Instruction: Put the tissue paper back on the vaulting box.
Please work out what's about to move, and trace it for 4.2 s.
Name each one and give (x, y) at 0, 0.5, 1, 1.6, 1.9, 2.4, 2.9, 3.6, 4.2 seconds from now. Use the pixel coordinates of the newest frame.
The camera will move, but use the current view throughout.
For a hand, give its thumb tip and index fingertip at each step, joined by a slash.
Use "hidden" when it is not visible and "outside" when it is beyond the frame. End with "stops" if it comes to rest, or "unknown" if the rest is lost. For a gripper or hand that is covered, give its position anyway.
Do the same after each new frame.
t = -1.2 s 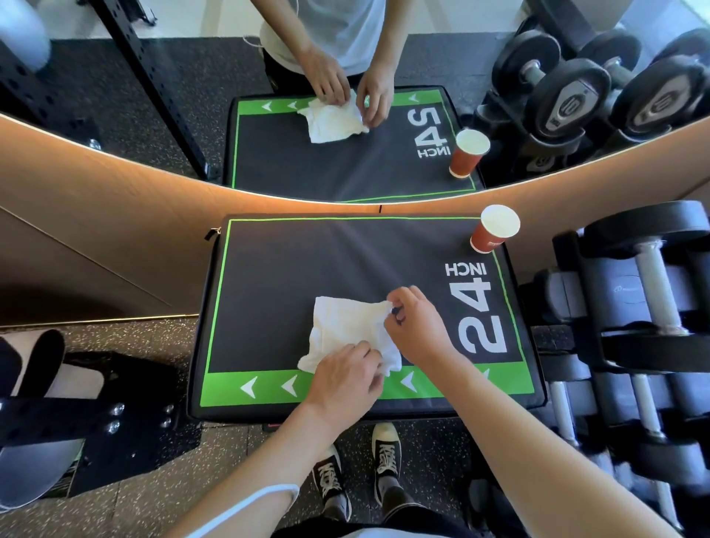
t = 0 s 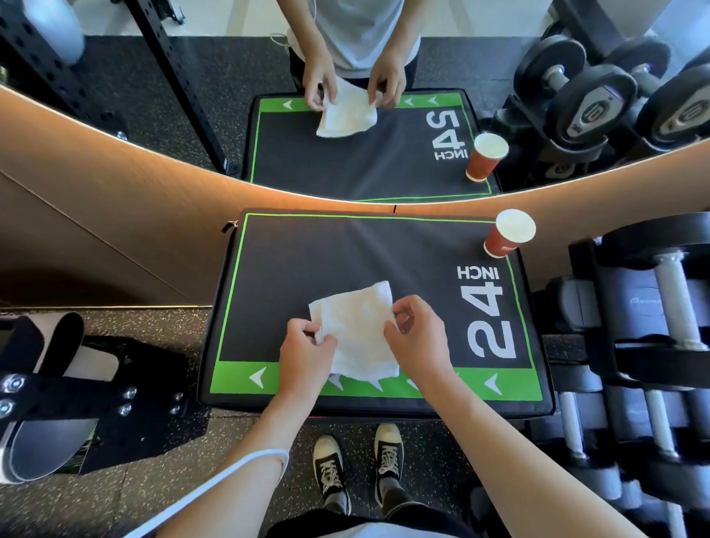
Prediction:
white tissue paper: (356, 332) (363, 335) (369, 333) (366, 324) (367, 325) (363, 339) (360, 339) (306, 296) (272, 251)
left hand: (327, 339)/(317, 332) (349, 329)/(334, 335) (353, 326)/(340, 332) (349, 329)/(340, 325) (346, 313)/(341, 314) (337, 335)/(323, 316) (344, 354)/(346, 323) (290, 316)/(289, 281) (259, 268)/(259, 238)
right hand: (389, 325)/(395, 316) (396, 334)/(396, 315) (399, 326)/(391, 326) (393, 325)/(393, 302) (398, 320)/(388, 302) (395, 327)/(396, 314) (387, 351)/(376, 321) (336, 314)/(323, 285) (300, 269)/(288, 243)

